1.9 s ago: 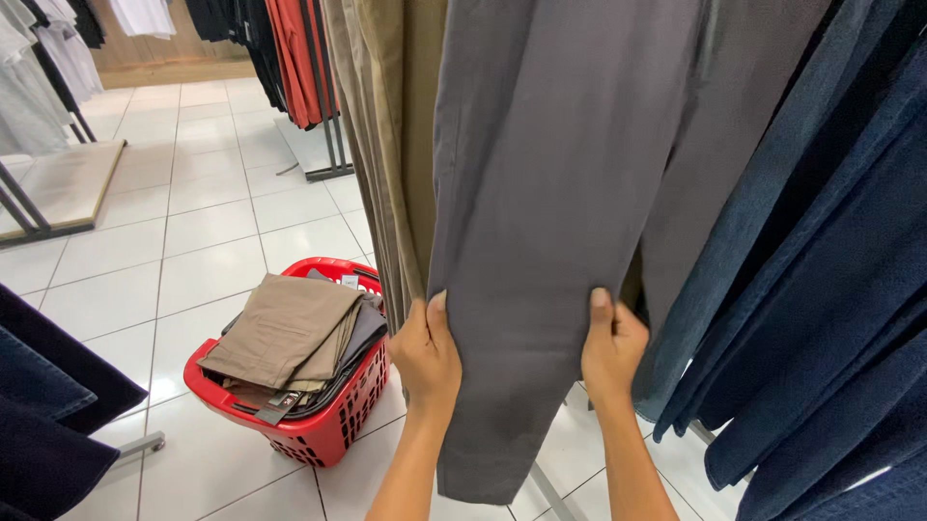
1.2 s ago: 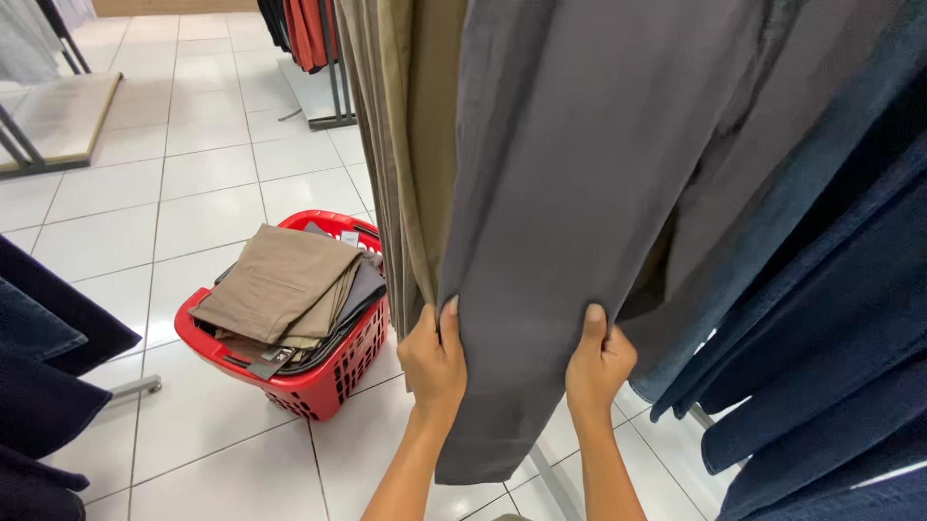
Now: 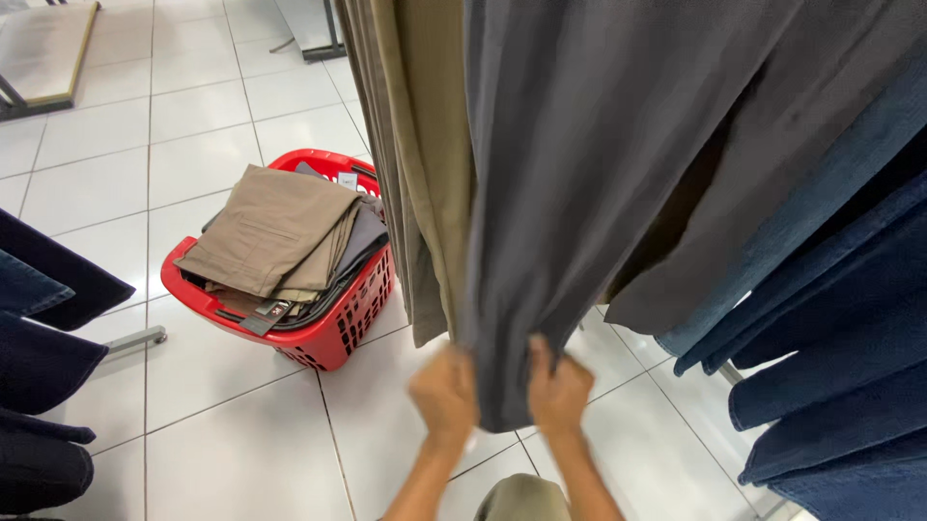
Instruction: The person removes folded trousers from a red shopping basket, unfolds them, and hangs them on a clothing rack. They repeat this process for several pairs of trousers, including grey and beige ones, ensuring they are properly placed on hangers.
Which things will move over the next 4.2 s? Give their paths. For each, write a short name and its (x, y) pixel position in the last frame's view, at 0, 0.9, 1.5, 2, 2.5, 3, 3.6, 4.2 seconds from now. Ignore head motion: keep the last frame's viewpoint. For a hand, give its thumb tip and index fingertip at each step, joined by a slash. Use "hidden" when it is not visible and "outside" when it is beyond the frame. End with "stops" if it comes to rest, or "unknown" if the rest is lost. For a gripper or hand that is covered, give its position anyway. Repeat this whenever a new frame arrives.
grey trousers: (637, 101) (597, 145) (578, 172) (570, 191) (582, 217) (584, 229) (568, 183) outside
left hand: (456, 357)/(459, 380) (438, 360)/(439, 381) (436, 377)/(431, 402) (433, 405)/(422, 421) (428, 422)/(423, 435) (445, 446)/(438, 455) (423, 469)/(407, 468) (719, 161)/(672, 122)
right hand: (536, 342)/(543, 378) (525, 355)/(523, 391) (512, 372)/(519, 412) (504, 394)/(517, 431) (500, 427)/(503, 436) (496, 445)/(517, 456) (520, 453)/(528, 459) (643, 365)/(645, 389)

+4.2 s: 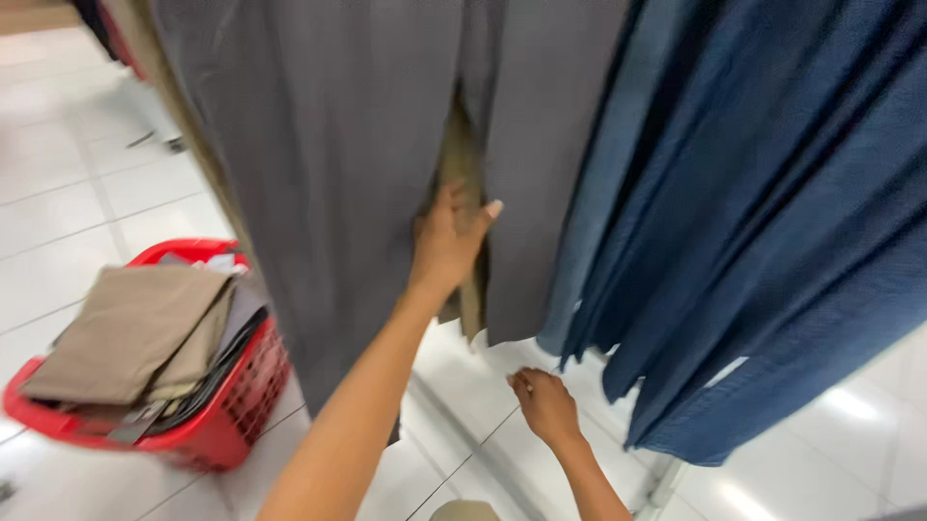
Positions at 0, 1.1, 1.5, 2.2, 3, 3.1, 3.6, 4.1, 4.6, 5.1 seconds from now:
grey trousers: (406, 101) (439, 77) (441, 87) (442, 96) (439, 120) (438, 126) (442, 128) (450, 148) (454, 156) (470, 157)
left hand: (496, 208)/(465, 183) (424, 126)/(444, 186) (478, 200)/(480, 256) (499, 263)/(485, 313) (462, 314)/(457, 345) (464, 303)/(451, 343) (487, 345)/(468, 381) (460, 334)/(466, 356) (443, 326)/(450, 363) (441, 370)/(450, 396)
right hand: (513, 378)/(520, 398) (671, 145)/(654, 212) (618, 207)/(619, 259) (569, 271)/(597, 320) (569, 324)/(570, 353) (565, 311)/(578, 347) (508, 341)/(527, 381) (536, 338)/(539, 381) (546, 343)/(550, 383) (552, 378)/(549, 417)

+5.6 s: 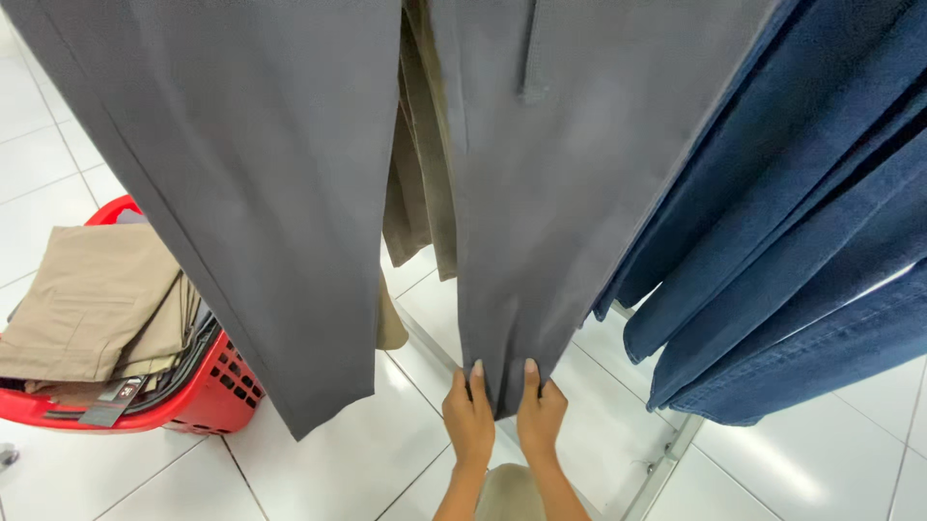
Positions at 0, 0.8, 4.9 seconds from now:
grey trousers: (463, 72) (486, 109) (243, 50)
left hand: (475, 368)/(479, 398) (469, 393)/(475, 408) unknown
right hand: (531, 364)/(541, 406) (511, 377)/(520, 419) outside

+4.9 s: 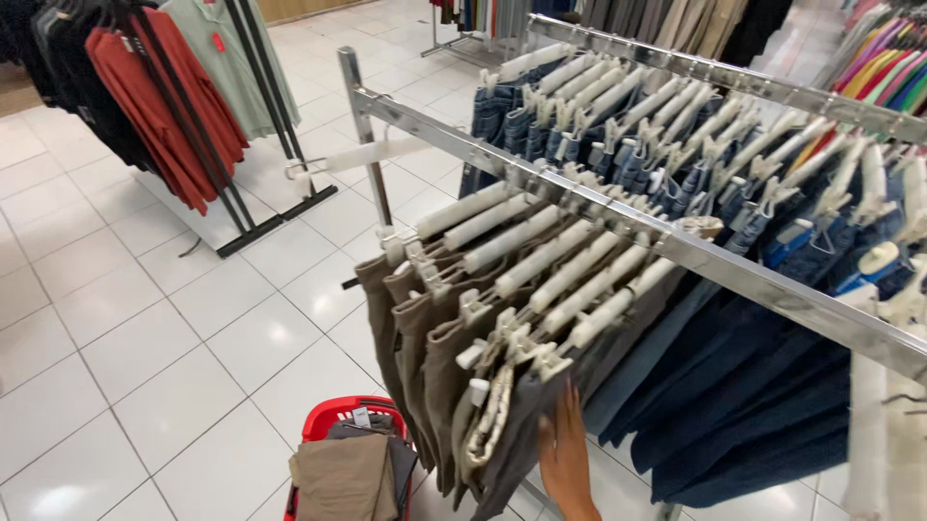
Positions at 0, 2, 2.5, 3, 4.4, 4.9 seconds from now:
white clip hanger: (369, 153) (439, 137) (405, 200) (235, 416) outside outside

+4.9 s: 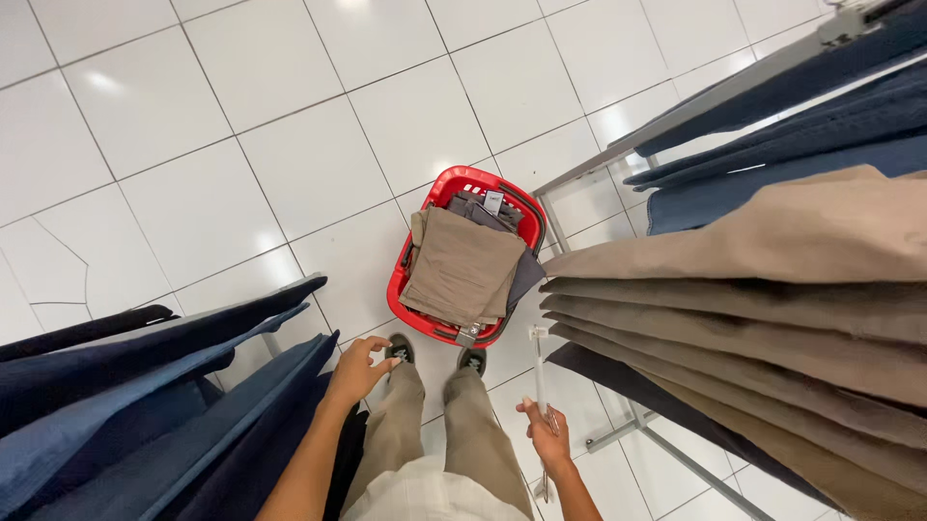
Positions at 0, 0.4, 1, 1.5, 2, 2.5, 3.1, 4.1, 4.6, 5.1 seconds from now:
beige trousers: (462, 269) (462, 269) (465, 269) (471, 263) (479, 257) (481, 257) (474, 262) (476, 304) (475, 290) (473, 286)
white clip hanger: (543, 408) (520, 375) (479, 330) (514, 283) (563, 235) (580, 228) (600, 214) (547, 222) (557, 256) (536, 260)
left hand: (396, 361)/(390, 345) (427, 309)/(411, 286) (431, 299)/(420, 297) (437, 260)/(448, 268) (440, 300)/(412, 278) (437, 299)/(430, 303) (326, 340)/(310, 331) (419, 403)/(416, 404) (421, 356)/(414, 344) (450, 299)/(453, 292)
right hand: (525, 398)/(517, 412) (507, 366)/(509, 379) (464, 338)/(483, 329) (503, 293)/(516, 287) (540, 243)/(559, 244) (552, 238)/(571, 245) (572, 222)/(592, 231) (528, 237)/(538, 235) (542, 259)/(552, 263) (512, 268)/(526, 272)

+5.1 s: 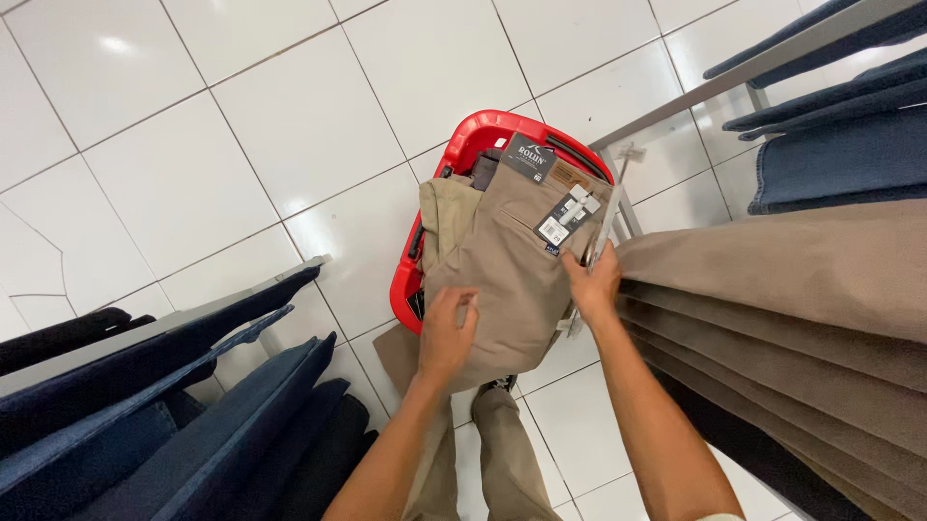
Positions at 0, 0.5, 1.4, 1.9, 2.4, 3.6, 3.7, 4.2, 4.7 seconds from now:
beige trousers: (507, 275) (525, 268) (462, 263) (505, 275) (488, 267) stops
white clip hanger: (601, 239) (511, 283) (598, 269) (681, 295) (569, 371) (544, 249) (538, 247) (537, 254) (523, 240)
red shopping basket: (501, 237) (501, 237) (501, 237) (501, 237) (501, 237) (494, 237) (491, 235) (492, 235) (466, 232)
left hand: (473, 302)/(477, 292) (477, 283)/(468, 241) (353, 246)/(364, 253) (373, 255)/(374, 247) (427, 390)/(409, 360) (392, 297)/(392, 298) (398, 303)/(394, 303) (400, 288)/(394, 289) (367, 274)/(361, 274)
right hand: (564, 251)/(585, 257) (487, 302)/(500, 305) (565, 271)/(580, 282) (643, 293)/(654, 302) (553, 370)/(563, 375) (541, 243)/(551, 255) (540, 244)/(550, 255) (536, 249)/(548, 260) (521, 238)/(532, 237)

